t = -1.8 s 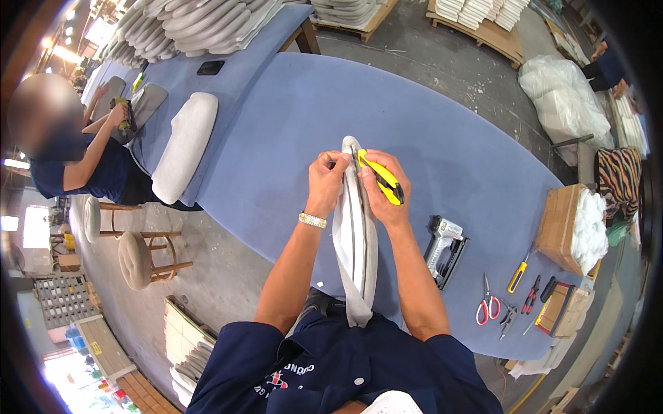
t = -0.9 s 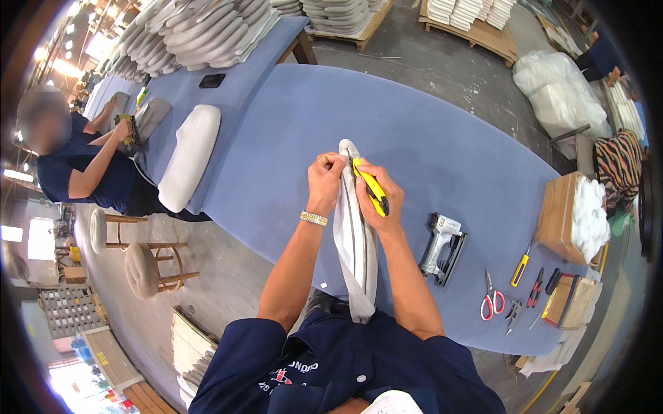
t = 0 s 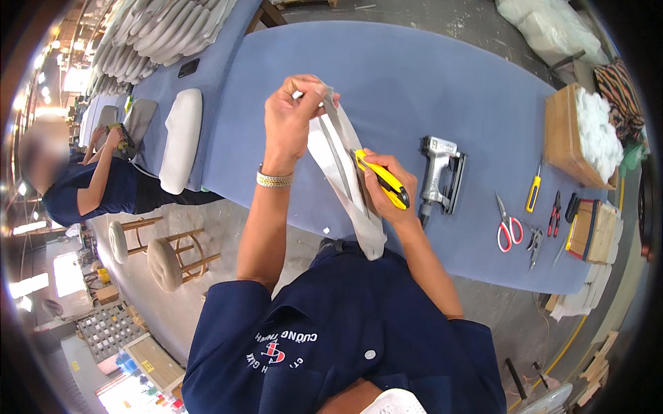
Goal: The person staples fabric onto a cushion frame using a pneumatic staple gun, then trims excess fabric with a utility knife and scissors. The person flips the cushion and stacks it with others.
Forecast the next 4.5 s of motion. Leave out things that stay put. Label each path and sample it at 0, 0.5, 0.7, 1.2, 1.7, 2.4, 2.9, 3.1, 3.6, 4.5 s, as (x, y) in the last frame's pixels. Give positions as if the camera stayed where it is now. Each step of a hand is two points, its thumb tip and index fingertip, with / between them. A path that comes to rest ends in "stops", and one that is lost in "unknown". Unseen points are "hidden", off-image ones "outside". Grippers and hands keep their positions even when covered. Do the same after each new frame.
yellow and black utility knife: (383, 180) (398, 245) (402, 238) (407, 211) (393, 209) (388, 223) (389, 221) (393, 221) (387, 232) (398, 248)
strip of excess grey fabric: (331, 135) (349, 148) (348, 172) (343, 183) (337, 186) (338, 184) (339, 190) (339, 190) (339, 192) (351, 221)
left hand: (322, 88)/(323, 90) (311, 94)/(318, 96) (325, 121)/(329, 120) (347, 190)/(345, 177) (347, 186)/(344, 184) (347, 185)/(346, 183) (346, 192)/(344, 187) (346, 194)/(344, 185) (341, 193)/(342, 191) (356, 220)/(354, 220)
right hand: (368, 170)/(368, 160) (386, 236)/(387, 227) (390, 229)/(393, 217) (396, 200)/(397, 187) (376, 201)/(380, 189) (376, 214)/(378, 202) (374, 212)/(379, 200) (376, 211)/(381, 199) (374, 220)/(376, 211) (381, 239)/(384, 229)

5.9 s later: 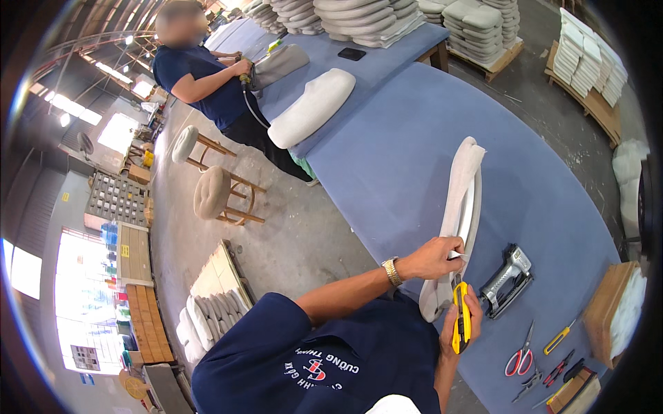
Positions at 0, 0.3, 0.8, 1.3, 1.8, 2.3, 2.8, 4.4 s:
grey fabric-covered cushion panel: (458, 225) (458, 228) (453, 231) (455, 236) (457, 225) (472, 233) (479, 244) (479, 244)
yellow and black utility knife: (461, 316) (457, 319) (439, 331) (432, 346) (509, 348) (495, 315) hidden hidden
strip of excess grey fabric: (456, 256) (452, 253) (442, 257) (433, 265) (454, 274) (421, 267) (357, 282) (359, 260)
left hand: (460, 263)/(458, 254) (459, 264)/(457, 260) (448, 258)/(445, 258) (433, 265)/(429, 264) (450, 280)/(461, 273) (421, 276)/(428, 264) (361, 288)/(370, 278) (292, 345)/(295, 343)
right hand: (454, 307)/(467, 297) (453, 305)/(462, 299) (437, 316)/(446, 311) (431, 332)/(439, 326) (508, 334)/(513, 333) (507, 286)/(519, 270) (370, 304)/(393, 252) (351, 265)/(360, 257)

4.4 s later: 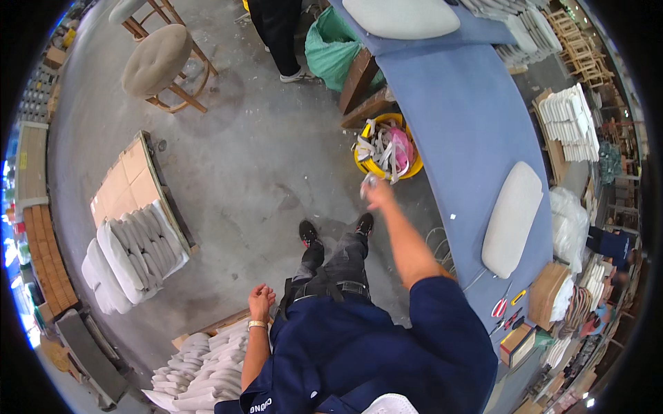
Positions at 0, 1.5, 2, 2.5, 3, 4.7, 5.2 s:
grey fabric-covered cushion panel: (512, 218) (518, 220) (488, 176) (509, 182) (521, 224) (536, 220) (533, 217)
yellow and black utility knife: hidden (499, 258) (514, 269) stops
left hand: (266, 285)/(266, 282) (478, 229)/(464, 231) (438, 137)/(423, 140) (460, 161)/(438, 169) (431, 200)/(428, 211) (476, 231)/(481, 203) (473, 222)/(471, 199)
right hand: (360, 189)/(366, 182) (494, 255)/(497, 259) (495, 238)/(506, 235) (506, 206)/(502, 205) (514, 226)/(503, 232) (514, 221)/(508, 209) (487, 223)/(486, 202)

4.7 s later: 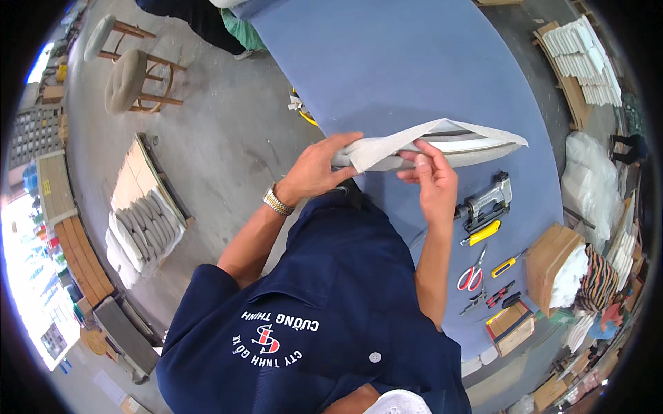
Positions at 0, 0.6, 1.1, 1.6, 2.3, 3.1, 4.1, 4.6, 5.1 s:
grey fabric-covered cushion panel: (433, 146) (427, 140) (436, 135) (439, 142) (437, 135) (428, 153) (431, 144) (429, 154) (437, 123)
left hand: (355, 172)/(359, 134) (354, 162)/(351, 133) (363, 123)/(366, 95) (370, 122)/(360, 105) (342, 98)/(348, 94) (338, 123)/(332, 114) (330, 122)/(337, 108) (325, 133)/(334, 119) (339, 103)/(340, 84)
right hand: (423, 154)/(418, 139) (374, 161)/(361, 132) (375, 102)/(376, 96) (364, 99)/(375, 98) (364, 105)/(367, 97) (349, 124)/(349, 110) (351, 111)/(361, 108) (347, 125)/(357, 121) (364, 90)/(377, 78)

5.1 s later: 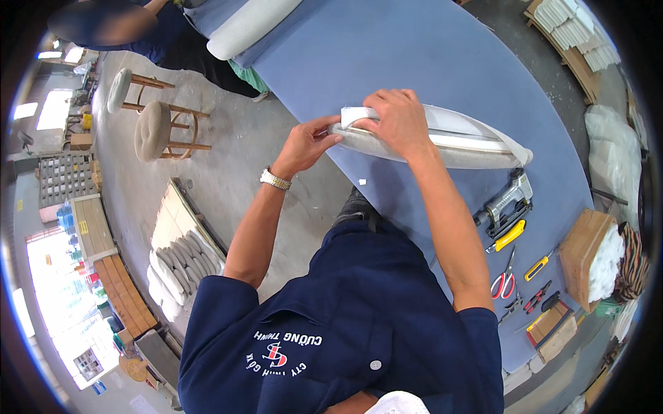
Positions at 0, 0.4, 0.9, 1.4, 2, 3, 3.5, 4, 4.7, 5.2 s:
grey fabric-covered cushion panel: (435, 138) (421, 128) (442, 121) (459, 141) (478, 165) (464, 149) (467, 146) (475, 152) (482, 154) (478, 148)
red and white handled scissors: (504, 279) (504, 279) (498, 278) (517, 271) (535, 211) (494, 214) (497, 199) (502, 193) (498, 194) (497, 191)
left hand: (340, 138)/(339, 120) (335, 131)/(332, 111) (348, 111)/(368, 78) (374, 155)/(400, 119) (400, 182)/(431, 142) (376, 156)/(432, 123) (380, 152)/(435, 118) (390, 156)/(448, 128) (397, 160)/(461, 124) (390, 157)/(454, 105)
right hand: (358, 122)/(367, 108) (459, 187)/(465, 181) (490, 283)/(503, 277) (501, 274)/(517, 268) (478, 200)/(496, 166) (454, 235)/(475, 201) (454, 214)/(472, 180) (458, 204)/(470, 172) stops

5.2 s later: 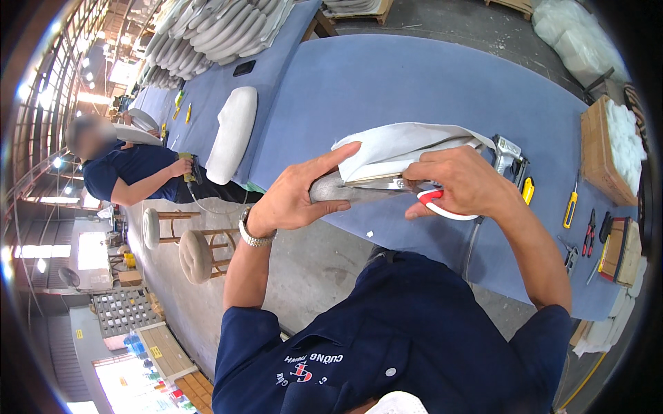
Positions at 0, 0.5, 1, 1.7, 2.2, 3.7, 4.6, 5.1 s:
grey fabric-covered cushion panel: (402, 161) (385, 186) (384, 199) (391, 220) (407, 216) (386, 203) (376, 174) (383, 179)
red and white handled scissors: (414, 189) (496, 192) (543, 228) stops
left hand: (341, 212)/(357, 146) (322, 243)/(317, 198) (333, 269)/(327, 240) (439, 200)/(432, 152) (448, 152)/(445, 146) (415, 156)/(411, 138) (315, 189)/(312, 165) (306, 179)/(310, 162)
right hand: (412, 220)/(413, 183) (484, 196)/(494, 178) (496, 184)/(505, 157) (443, 141)/(443, 140) (457, 149)/(454, 134) (427, 142)/(432, 132) (455, 155)/(463, 149) (312, 186)/(318, 164)

